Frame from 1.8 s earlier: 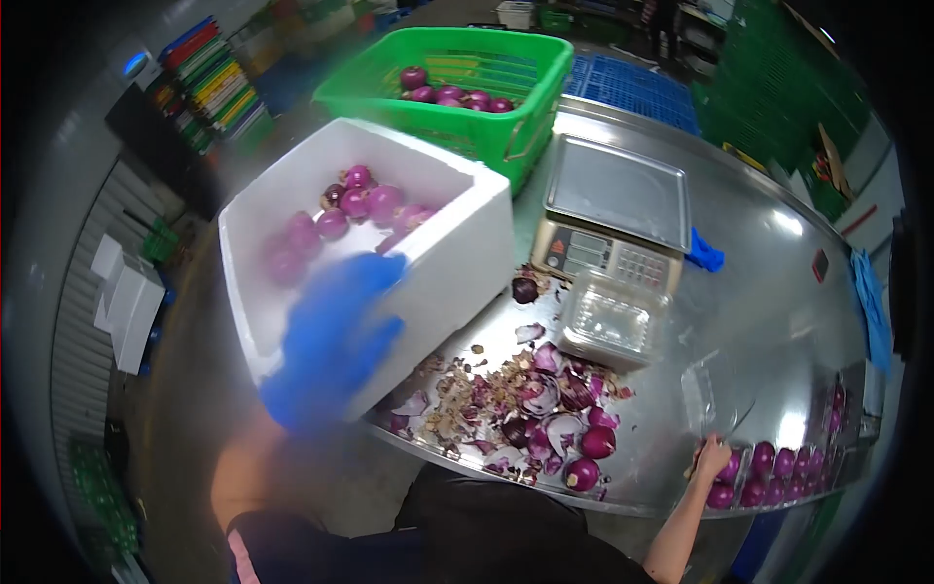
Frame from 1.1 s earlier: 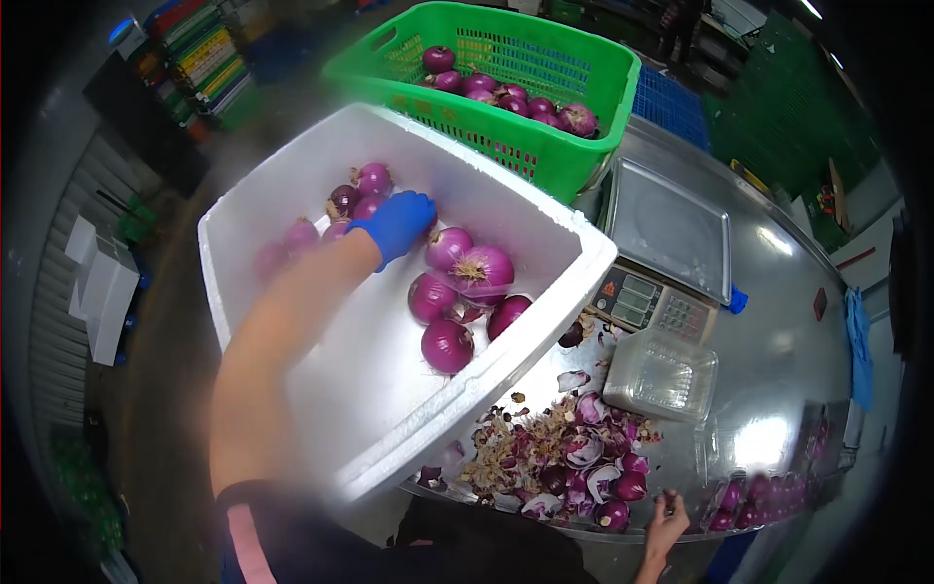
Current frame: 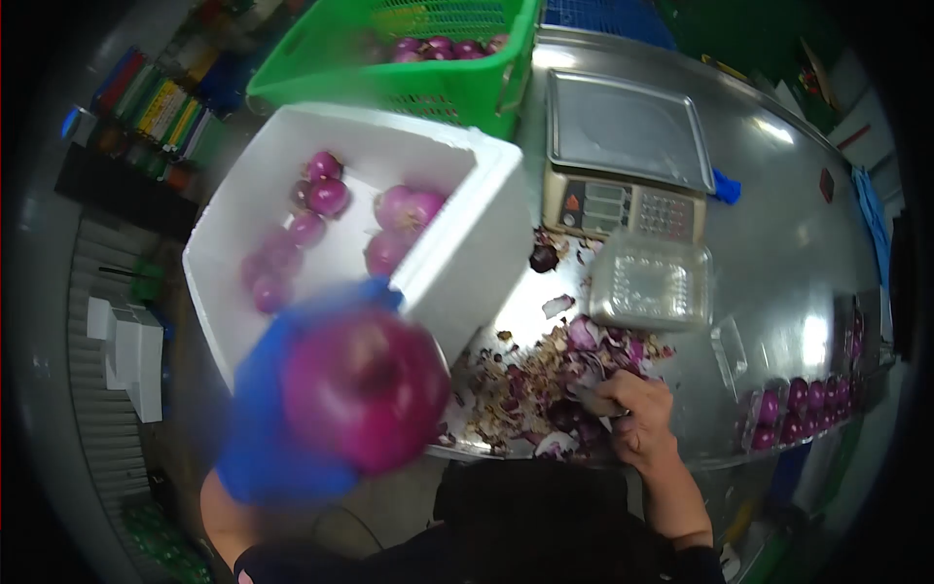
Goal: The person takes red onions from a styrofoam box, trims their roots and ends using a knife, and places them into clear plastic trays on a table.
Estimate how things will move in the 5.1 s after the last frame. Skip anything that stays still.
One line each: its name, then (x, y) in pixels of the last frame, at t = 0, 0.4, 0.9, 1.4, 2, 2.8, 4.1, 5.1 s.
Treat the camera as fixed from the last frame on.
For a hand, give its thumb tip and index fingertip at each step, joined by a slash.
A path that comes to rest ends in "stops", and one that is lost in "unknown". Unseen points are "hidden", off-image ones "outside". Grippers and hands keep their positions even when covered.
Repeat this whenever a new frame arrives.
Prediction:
curved knife: (598, 401) (553, 479) (604, 432) (572, 489) (612, 421) (612, 450) (620, 453) (772, 356)
red onion: (365, 387) (546, 490) (542, 474) (545, 477) (527, 484) (533, 454) (553, 461) (757, 364)
left hand: (377, 468)/(360, 289) (530, 525)/(551, 436) (521, 477)/(533, 426) (530, 467)/(554, 451) (489, 453)/(550, 459) (525, 458)/(526, 425) (540, 468)/(547, 427) (570, 499)/(534, 414)
right hand: (590, 435)/(595, 395) (567, 495)/(601, 468) (609, 444)/(613, 448) (580, 505)/(612, 483) (608, 449)/(626, 444) (585, 472)/(599, 441) (601, 448)/(604, 431) (746, 368)/(774, 355)

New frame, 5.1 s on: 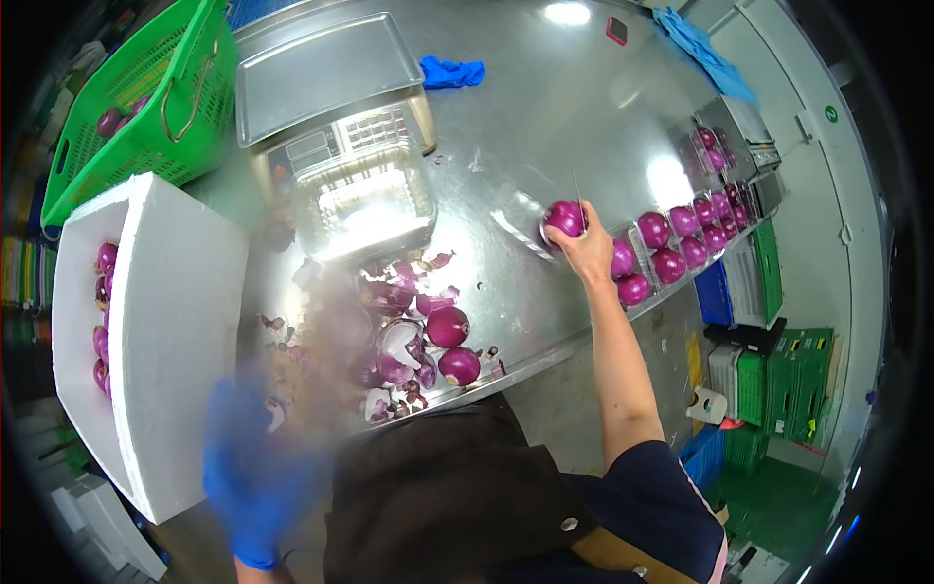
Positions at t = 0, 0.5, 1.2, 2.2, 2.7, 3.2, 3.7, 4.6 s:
curved knife: (579, 204) (587, 208) (358, 369) (345, 379) (284, 418) (294, 475) (326, 410) (360, 379)
large red onion: hidden (93, 281) (165, 259) (104, 278) (122, 456) (282, 476) (279, 454) (281, 461)
left hand: (294, 464)/(226, 389) (80, 372)/(64, 336) (143, 283)/(140, 248) (76, 302)/(95, 264) (122, 490)/(102, 377) (284, 516)/(270, 424) (241, 446)/(270, 411) (228, 463)/(287, 429)
right hand: (550, 231)/(586, 202) (559, 234)/(573, 225) (343, 369)/(349, 370) (341, 390)/(344, 378) (272, 442)/(286, 398) (312, 474)/(339, 441) (335, 434)/(366, 416) (370, 402)/(384, 399)

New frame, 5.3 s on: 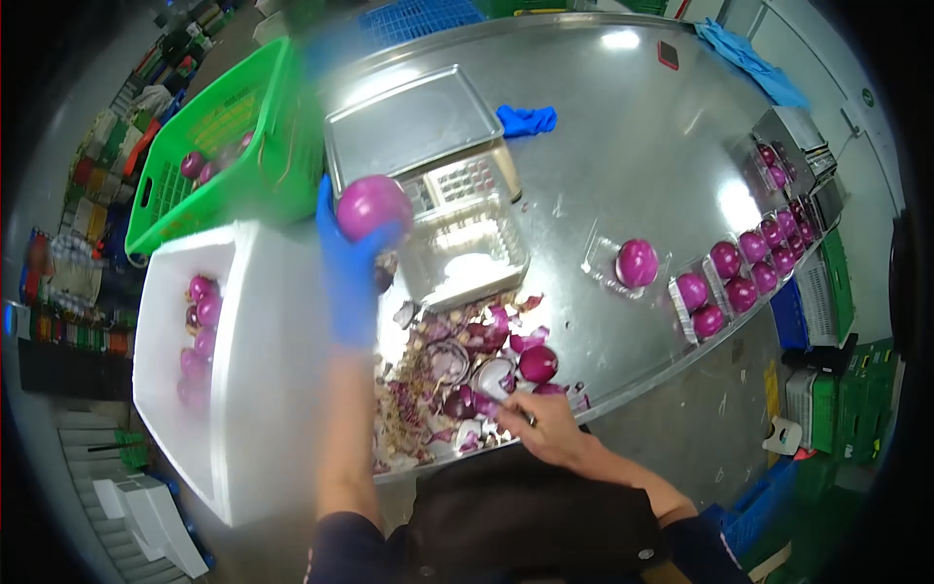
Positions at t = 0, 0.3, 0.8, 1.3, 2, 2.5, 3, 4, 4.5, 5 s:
curved knife: (514, 407) (542, 385) (542, 347) (546, 341) (619, 288) (657, 256) (654, 258) (638, 232) (675, 226) (706, 221)
red onion: (635, 263) (635, 263) (635, 263) (635, 263) (639, 260) (646, 265) (646, 271) (652, 238) (739, 181) (765, 183)
large red onion: (374, 210) (368, 152) (375, 154) (397, 129) (488, 129) (619, 244) (616, 242) (617, 226) (718, 162) (748, 161)
clear plastic tray: (620, 260) (620, 260) (620, 260) (620, 260) (620, 260) (620, 260) (620, 260) (629, 237) (724, 177) (754, 176)
left hand: (393, 221)/(341, 184) (391, 153)/(349, 131) (363, 134)/(317, 130) (367, 134)/(322, 129) (501, 156)/(485, 95) (619, 267)/(634, 217) (620, 263)/(626, 219) (593, 239)/(577, 220) (546, 277)/(511, 251) (441, 309)/(453, 274)
right hand: (497, 418)/(503, 412) (531, 393)/(536, 392) (533, 357)/(539, 359) (537, 351)/(545, 350) (639, 263)/(660, 240) (647, 274)/(665, 247) (644, 288)/(663, 250) (634, 264)/(652, 228) (734, 190)/(746, 174) (699, 218)/(700, 208)

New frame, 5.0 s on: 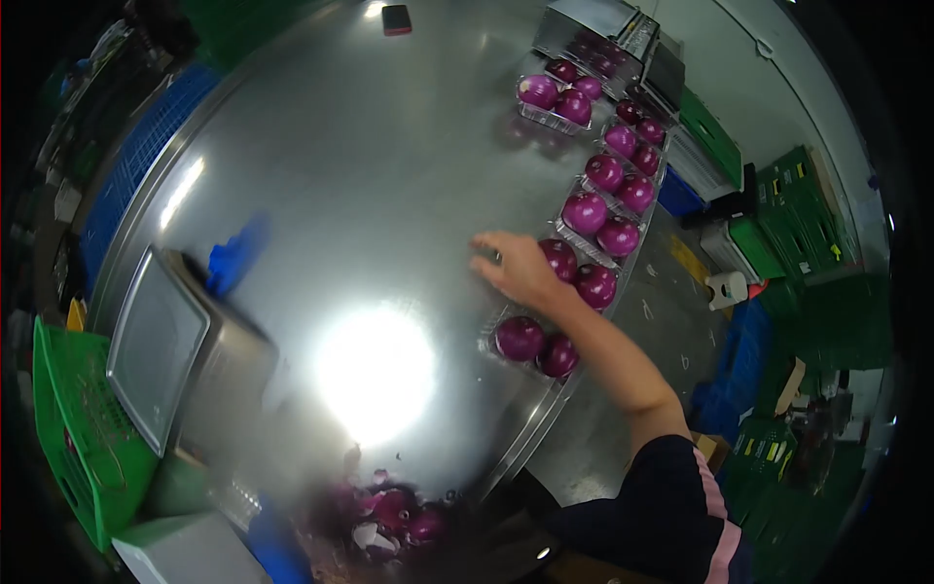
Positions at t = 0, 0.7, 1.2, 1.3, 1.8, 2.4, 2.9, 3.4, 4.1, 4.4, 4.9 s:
curved knife: (493, 254) (361, 488) (259, 521) (271, 501) (423, 373) (349, 583) outside outside outside outside outside
red onion: hidden hidden hidden hidden hidden (185, 542) (172, 564) hidden outside outside outside
clear plastic tray: hidden (245, 475) (252, 497) (253, 476) (398, 335) (396, 341) stops
left hand: (283, 523)/(267, 496) (278, 514)/(265, 509) (273, 539)/(225, 531) (272, 581)/(218, 583) unknown
right hand: (479, 259)/(478, 240) (373, 511)/(361, 490) (290, 511)/(262, 514) (286, 496)/(266, 497) (428, 382)/(435, 349) (346, 583)/(345, 582) outside outside outside outside outside

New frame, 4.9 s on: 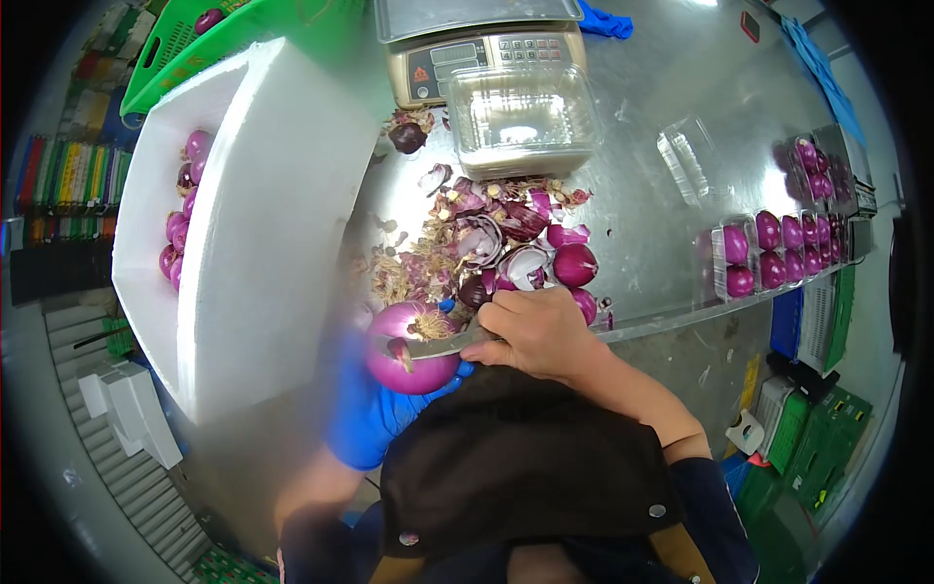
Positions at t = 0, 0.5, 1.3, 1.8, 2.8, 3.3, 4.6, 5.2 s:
curved knife: (445, 345) (474, 301) (740, 178) (680, 197) (451, 275) (453, 287) (407, 339) (410, 372)
red onion: (413, 347) (383, 338) (721, 176) (714, 183) stops
red onion: hidden hidden hidden hidden (250, 193) (135, 196) (344, 357) (366, 342)
left hand: (350, 321)/(422, 311) (329, 324)/(388, 295) (493, 313)/(460, 250) (137, 347)/(127, 302) (252, 208)/(262, 152) (146, 211)/(145, 159) (330, 390)/(351, 298) (291, 317)/(380, 311)
right hand: (460, 361)/(500, 334) (486, 328)/(496, 309) (708, 172)/(732, 168) (719, 186)/(727, 177) (433, 294)/(440, 297) (430, 294)/(437, 292) (416, 345)/(445, 328) (425, 379)/(470, 347)

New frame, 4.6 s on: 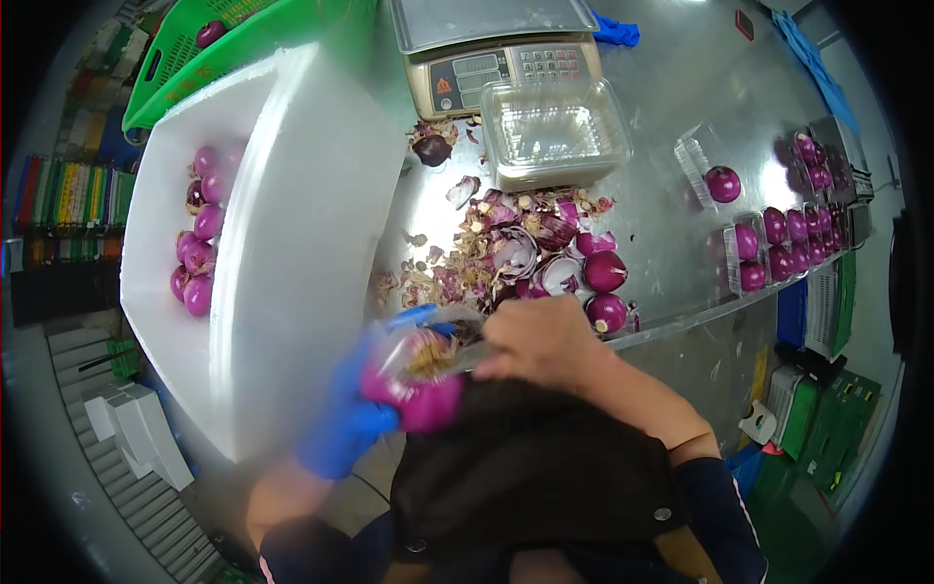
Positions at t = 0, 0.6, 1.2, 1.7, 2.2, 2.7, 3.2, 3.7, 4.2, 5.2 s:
curved knife: (467, 355) (475, 387) (502, 362) (503, 364) (573, 307) (749, 218) (728, 179) hidden hidden hidden
red onion: (721, 184) (721, 184) (721, 184) (721, 184) (721, 184) (721, 184) (725, 185) (761, 157) (801, 181) hidden
red onion: (414, 380) (423, 363) (473, 375) (508, 356) (528, 338) (739, 164) (735, 151) (767, 131) (804, 153) (807, 149)
clear plastic tray: (708, 166) (708, 166) (708, 166) (708, 166) (708, 166) (708, 166) (716, 169) (753, 145) (797, 168) (801, 162)
left hand: (405, 415)/(410, 317) (342, 340)/(428, 328) (409, 348)/(467, 333) (518, 406)/(440, 294) (540, 388)/(447, 285) (718, 197)/(725, 129) (686, 156)/(698, 124) (705, 154)/(687, 126) (702, 193)/(692, 173) (735, 183)/(731, 181)
right hand: (477, 360)/(503, 341) (492, 394)/(532, 358) (520, 377)/(554, 348) (520, 377)/(556, 348) (550, 315)/(561, 306) (730, 217)/(745, 208) (712, 201)/(730, 170) (761, 159)/(769, 143) (805, 165)/(819, 161) (799, 153)/(810, 143)

